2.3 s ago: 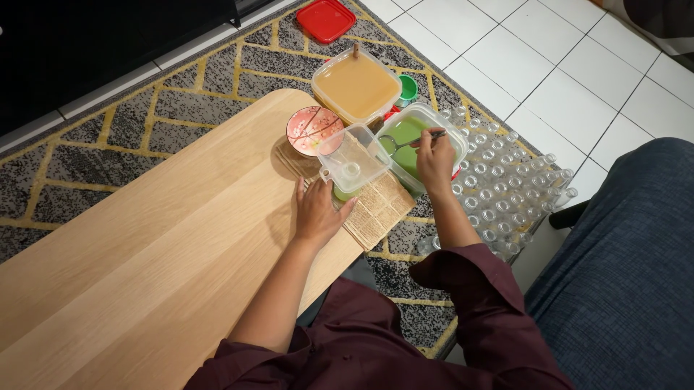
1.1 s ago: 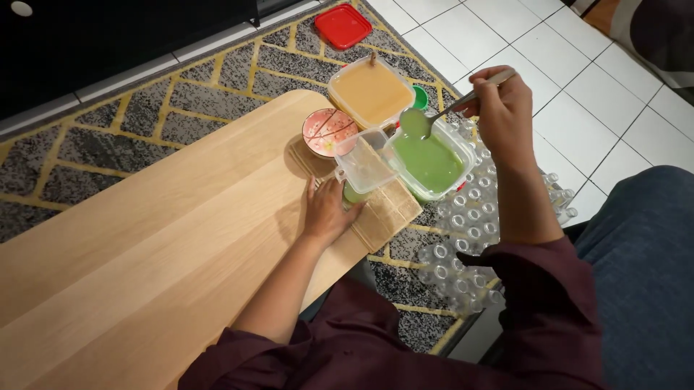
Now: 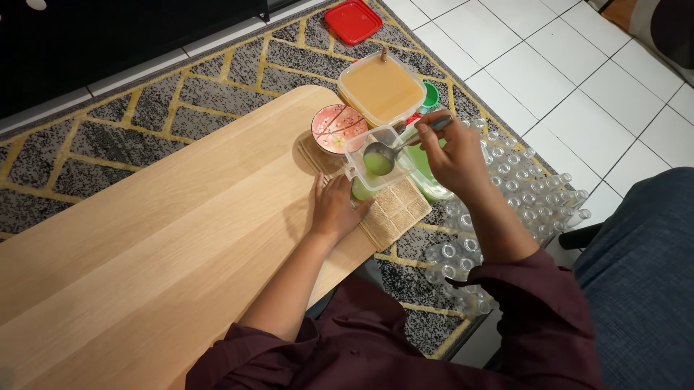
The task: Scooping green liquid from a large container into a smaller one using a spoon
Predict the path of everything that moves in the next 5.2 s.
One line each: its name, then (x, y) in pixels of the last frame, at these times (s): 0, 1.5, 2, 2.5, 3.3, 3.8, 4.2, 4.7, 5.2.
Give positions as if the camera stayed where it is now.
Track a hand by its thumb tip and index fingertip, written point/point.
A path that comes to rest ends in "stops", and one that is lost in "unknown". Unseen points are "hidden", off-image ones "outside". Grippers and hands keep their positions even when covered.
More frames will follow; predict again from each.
metal spoon: (406, 142) (410, 149) (462, 113) (429, 147) (420, 152) (422, 150) (430, 148) (457, 114) (424, 126)
right hand: (421, 127)/(414, 124) (432, 175)/(426, 167) (505, 126)/(491, 120) (444, 142)/(440, 142) (434, 142)/(430, 144) (438, 142)/(433, 143) (450, 139)/(443, 141) (487, 94)/(476, 100) (450, 97)/(440, 103)

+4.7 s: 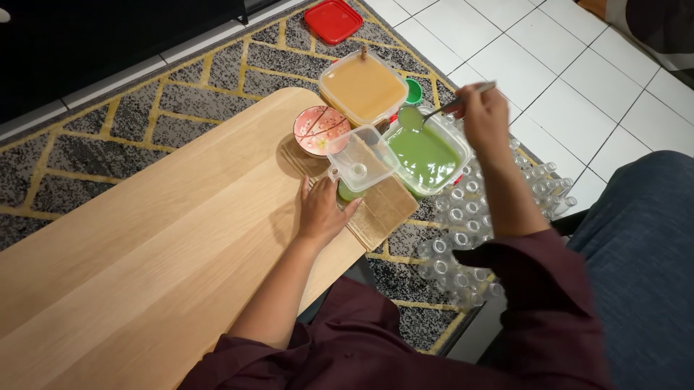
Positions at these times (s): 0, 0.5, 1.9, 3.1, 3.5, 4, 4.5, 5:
metal spoon: (438, 110) (404, 124) (385, 146) (420, 143) (409, 148) (407, 149) (410, 148) (423, 137)
right hand: (466, 89)/(455, 96) (428, 94)/(419, 100) (403, 139)/(396, 139) (440, 137)/(435, 139) (420, 137)/(418, 139) (418, 140)/(415, 141) (426, 137)/(420, 139) (443, 123)/(435, 126)

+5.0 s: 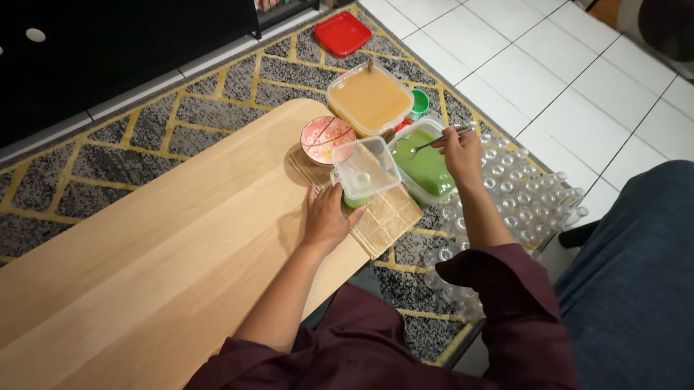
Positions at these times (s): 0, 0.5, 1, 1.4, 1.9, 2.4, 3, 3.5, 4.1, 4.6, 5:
metal spoon: (427, 144) (435, 122) (386, 153) (383, 151) (384, 160) (445, 129) (413, 155) (413, 157) (416, 155) (422, 149) (444, 120)
right hand: (447, 131)/(439, 134) (462, 94)/(453, 99) (400, 130)/(393, 135) (400, 136)/(392, 136) (396, 168)/(389, 170) (478, 133)/(464, 130) (424, 145)/(422, 151) (423, 147)/(420, 151) (436, 146)/(431, 147) (444, 137)/(438, 138) (475, 97)/(465, 102)

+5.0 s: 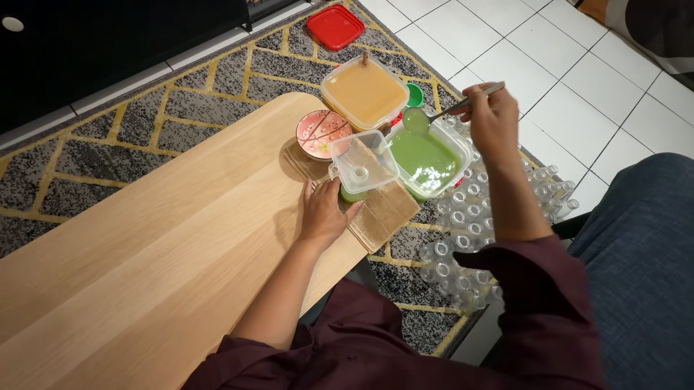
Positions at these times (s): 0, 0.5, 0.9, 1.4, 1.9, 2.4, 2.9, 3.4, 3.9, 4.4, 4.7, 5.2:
metal spoon: (442, 113) (404, 133) (391, 141) (386, 146) (385, 157) (432, 124) (414, 149) (407, 152) (410, 151) (421, 145) (430, 138) (440, 120)
right hand: (474, 89)/(463, 94) (422, 104)/(414, 110) (402, 124)/(397, 126) (396, 133)/(389, 133) (391, 168)/(387, 164) (471, 121)/(454, 120) (428, 140)/(425, 142) (416, 143)/(413, 146) (422, 142)/(419, 144) (441, 131)/(434, 133) (452, 124)/(443, 127) (465, 98)/(455, 103)

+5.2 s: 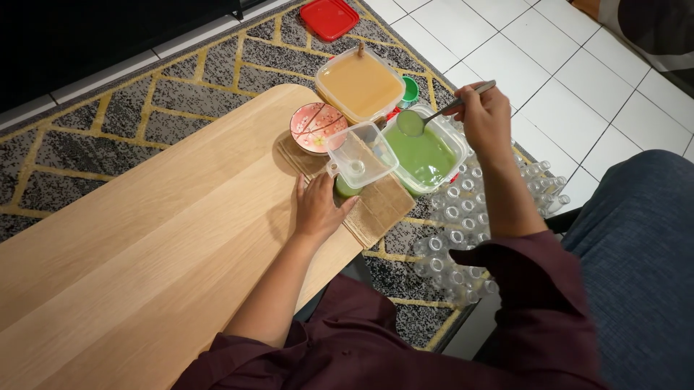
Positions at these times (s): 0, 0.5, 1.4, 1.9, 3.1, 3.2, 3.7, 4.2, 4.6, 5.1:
metal spoon: (438, 113) (402, 128) (385, 138) (383, 138) (396, 140) (423, 121) (413, 141) (402, 148) (402, 146) (410, 144)
right hand: (464, 91)/(454, 96) (421, 100)/(413, 106) (404, 113)/(395, 118) (403, 119)/(394, 121) (423, 142)/(417, 146) (459, 118)/(445, 121) (432, 133)/(427, 135) (413, 137)/(410, 141) (413, 138)/(410, 142) (430, 134)/(425, 135)

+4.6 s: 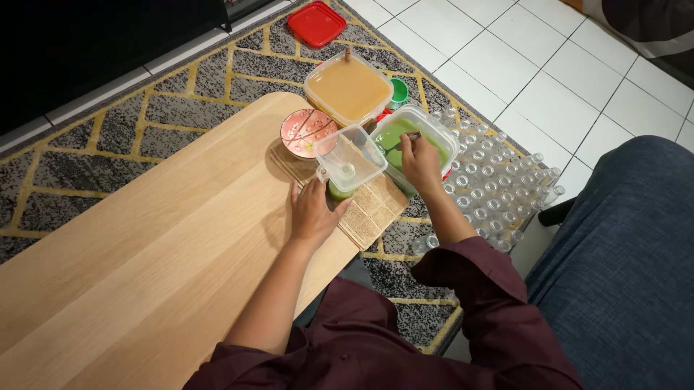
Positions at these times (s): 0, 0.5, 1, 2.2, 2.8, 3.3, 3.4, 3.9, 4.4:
metal spoon: (393, 146) (400, 144) (413, 134) (374, 136) (369, 139) (367, 139) (368, 139) (374, 142) (423, 112)
right hand: (403, 138)/(400, 141) (419, 132)/(414, 133) (432, 120)/(425, 123) (391, 109)/(382, 115) (383, 119)/(375, 122) (385, 126)/(378, 128) (385, 130)/(378, 129) (390, 147)/(383, 143) (456, 113)/(443, 110)

